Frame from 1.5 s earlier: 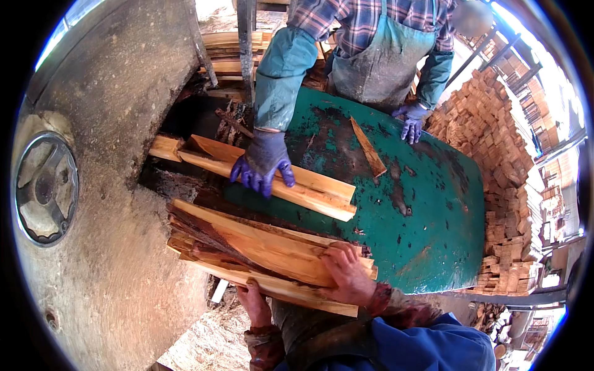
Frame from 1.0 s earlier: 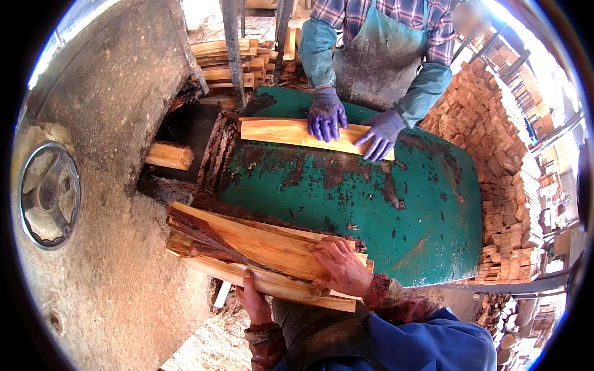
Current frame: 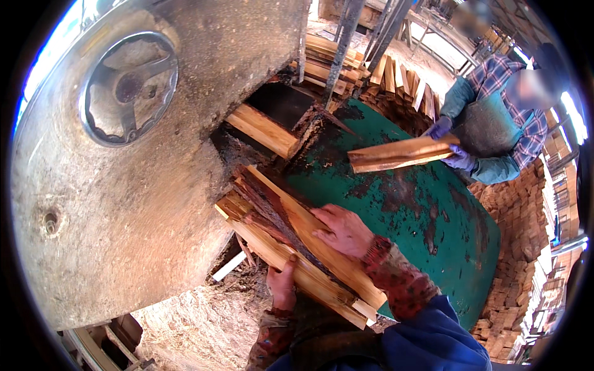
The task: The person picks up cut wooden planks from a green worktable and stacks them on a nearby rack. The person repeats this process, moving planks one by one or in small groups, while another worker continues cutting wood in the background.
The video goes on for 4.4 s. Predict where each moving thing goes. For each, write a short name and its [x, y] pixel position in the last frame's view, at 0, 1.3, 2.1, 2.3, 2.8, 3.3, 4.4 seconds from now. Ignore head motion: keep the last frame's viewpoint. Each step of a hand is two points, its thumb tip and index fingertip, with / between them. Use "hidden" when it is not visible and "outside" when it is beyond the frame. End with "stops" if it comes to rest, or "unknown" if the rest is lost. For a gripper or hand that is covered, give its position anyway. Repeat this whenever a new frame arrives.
thick plank with reddish bark edge: [260, 129] [272, 138] [281, 148] [281, 150] [296, 148] [325, 157] [375, 187]
dark bark slab: hidden hidden hidden hidden hidden [333, 141] [381, 183]
left hand: [293, 256]/[285, 253] [299, 259]/[288, 255] [298, 259]/[287, 256] [296, 259]/[286, 256] [295, 260]/[284, 256] [291, 261]/[283, 257] [282, 260]/[276, 257]
right hand: [316, 234]/[315, 212] [303, 142]/[314, 153] [318, 163]/[320, 171] [320, 170]/[322, 171] [340, 178]/[341, 158] [379, 192]/[385, 169] [410, 221]/[407, 212]

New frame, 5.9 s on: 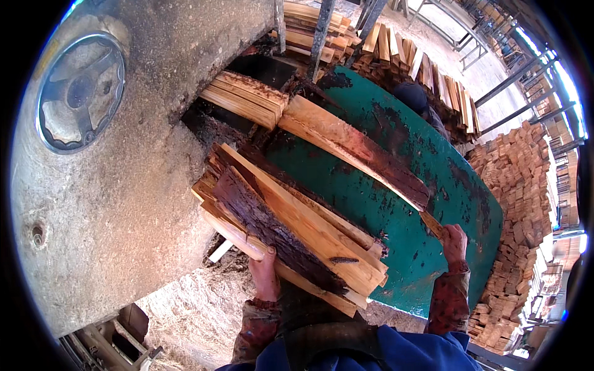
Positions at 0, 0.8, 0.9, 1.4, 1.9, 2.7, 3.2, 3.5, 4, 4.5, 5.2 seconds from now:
bundle of wooden offcut planks: [288, 230] [278, 227] [278, 227] [279, 225] [273, 240] [273, 256] [292, 282] [319, 297] [388, 347] outside outside
dark bark slab: [274, 229] [279, 228] [279, 229] [277, 223] [271, 245] [262, 258] [278, 282] [302, 295] [375, 345] outside outside
small pointed wood shard: [434, 226] [290, 211] [289, 211] [294, 205] [291, 230] [281, 258] [296, 283] [323, 300] [375, 358] outside outside
left hand: [271, 248]/[265, 242] [280, 246]/[269, 237] [282, 246]/[269, 238] [279, 245]/[268, 233] [255, 256]/[261, 246] [243, 267]/[260, 259] [258, 290]/[268, 277] [281, 305]/[291, 286] [349, 359]/[358, 331] outside/[403, 369] outside
right hand: [446, 231]/[446, 230] [316, 234]/[313, 205] [316, 233]/[317, 194] [314, 225]/[321, 190] [300, 259]/[320, 225] [292, 286]/[317, 255] [302, 313]/[326, 279] [320, 337]/[347, 304] outside/[385, 366] outside outside

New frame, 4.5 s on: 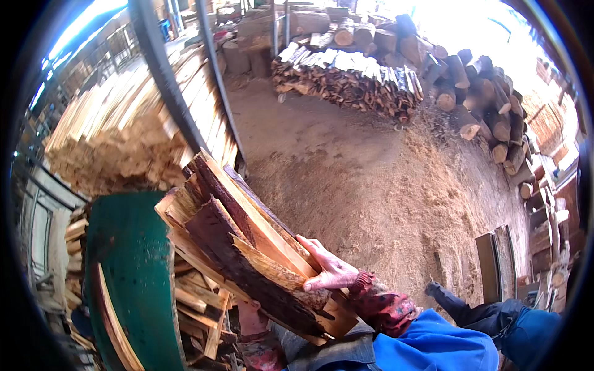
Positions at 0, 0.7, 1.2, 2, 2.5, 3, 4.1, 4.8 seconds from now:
bundle of wooden offcut planks: [252, 249] [282, 139] [300, 97] [302, 66] [300, 56] [302, 57] [308, 65] [309, 60]
dark bark slab: [246, 271] [274, 132] [299, 85] [300, 54] [300, 45] [302, 47] [310, 55] [309, 55]
small pointed wood shard: [269, 266] [288, 143] [308, 96] [307, 62] [303, 52] [304, 54] [315, 63] [321, 71]
left hand: [253, 299]/[244, 279] [268, 160]/[267, 156] [293, 100]/[289, 106] [296, 67]/[295, 72] [293, 55]/[295, 60] [292, 57]/[294, 63] [306, 64]/[297, 62] [303, 65]/[299, 61]
right hand: [303, 293]/[298, 236] [309, 161]/[321, 135] [324, 104]/[330, 93] [318, 62]/[324, 60] [315, 50]/[319, 50] [313, 50]/[318, 54] [311, 66]/[316, 67] [319, 71]/[321, 73]

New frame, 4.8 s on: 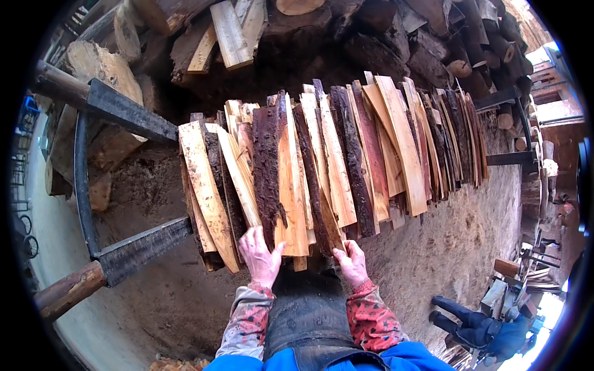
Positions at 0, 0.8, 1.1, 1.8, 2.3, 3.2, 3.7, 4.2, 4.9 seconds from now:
small pointed wood shard: [331, 227] [312, 282] [259, 261] [218, 178] hidden hidden hidden hidden hidden
left hand: [282, 244]/[259, 227] [297, 288]/[294, 271] [252, 283]/[253, 277] [223, 180]/[218, 174] [223, 194]/[221, 188] [277, 300]/[273, 301] [317, 269]/[310, 269] [364, 278]/[359, 277] [373, 312]/[366, 308]
right hand: [335, 250]/[339, 246] [328, 287]/[324, 277] [324, 259]/[327, 241] [315, 298]/[320, 288] [312, 294]/[316, 284] [320, 348]/[318, 348] [322, 340]/[320, 339] [323, 348]/[317, 346] [336, 364]/[331, 361]

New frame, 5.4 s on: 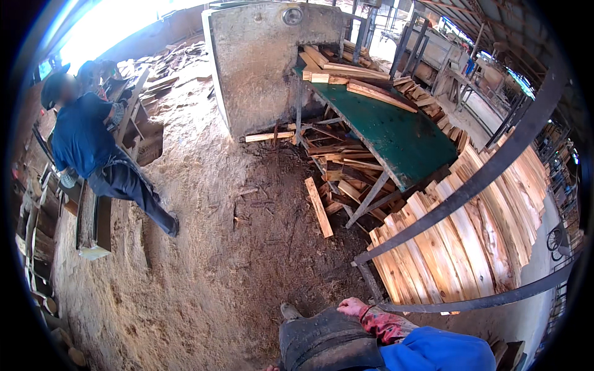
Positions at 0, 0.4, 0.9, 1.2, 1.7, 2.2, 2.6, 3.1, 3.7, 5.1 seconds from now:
left hand: [269, 359]/[274, 362] [246, 333]/[249, 336] [256, 296]/[258, 301] [253, 292]/[251, 297] [232, 234]/[232, 240] [216, 208]/[216, 212] [233, 201]/[232, 206] [236, 181]/[234, 185] [225, 161]/[226, 165] [248, 135]/[247, 139]
right hand: [337, 310]/[339, 308] [325, 289]/[328, 289] [313, 248]/[316, 249] [309, 226]/[312, 228] [295, 211]/[300, 214] [281, 195]/[285, 199] [281, 174]/[284, 178] [288, 162]/[291, 167] [277, 146]/[281, 150] [286, 83]/[288, 83]

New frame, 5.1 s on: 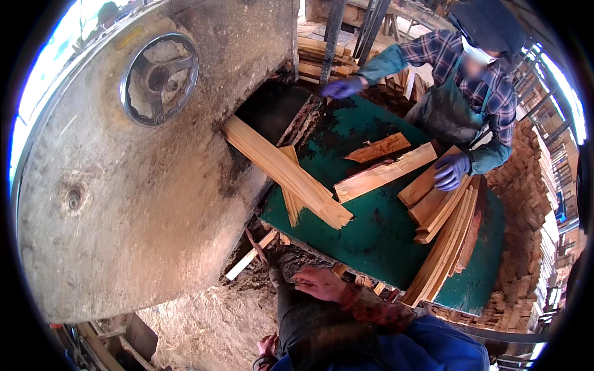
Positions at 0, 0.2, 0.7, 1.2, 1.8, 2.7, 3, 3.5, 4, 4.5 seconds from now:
long thin plank with jagged ends: [288, 174] [288, 174] [288, 174] [288, 174] [282, 176] [284, 176] [305, 196] [305, 213] [299, 212] [308, 219]
short split wood piece: [291, 190] [291, 190] [291, 190] [291, 190] [291, 190] [300, 212] [292, 219] [291, 228] [300, 235] [301, 219]
left hand: [275, 335]/[276, 337] [257, 314]/[259, 316] [235, 289]/[237, 290] [253, 298]/[255, 299] [250, 302]/[252, 304] [301, 248]/[304, 249] [304, 255]/[305, 253] [302, 251]/[303, 247] [307, 240]/[307, 241] [305, 223]/[308, 222]
right hand: [298, 288]/[296, 279] [289, 273]/[289, 262] [286, 233]/[287, 221] [274, 238]/[272, 223] [291, 205]/[298, 177] [312, 214]/[314, 206] [324, 207]/[322, 209] [326, 229]/[323, 228] [314, 266]/[331, 237] [325, 269]/[325, 247]

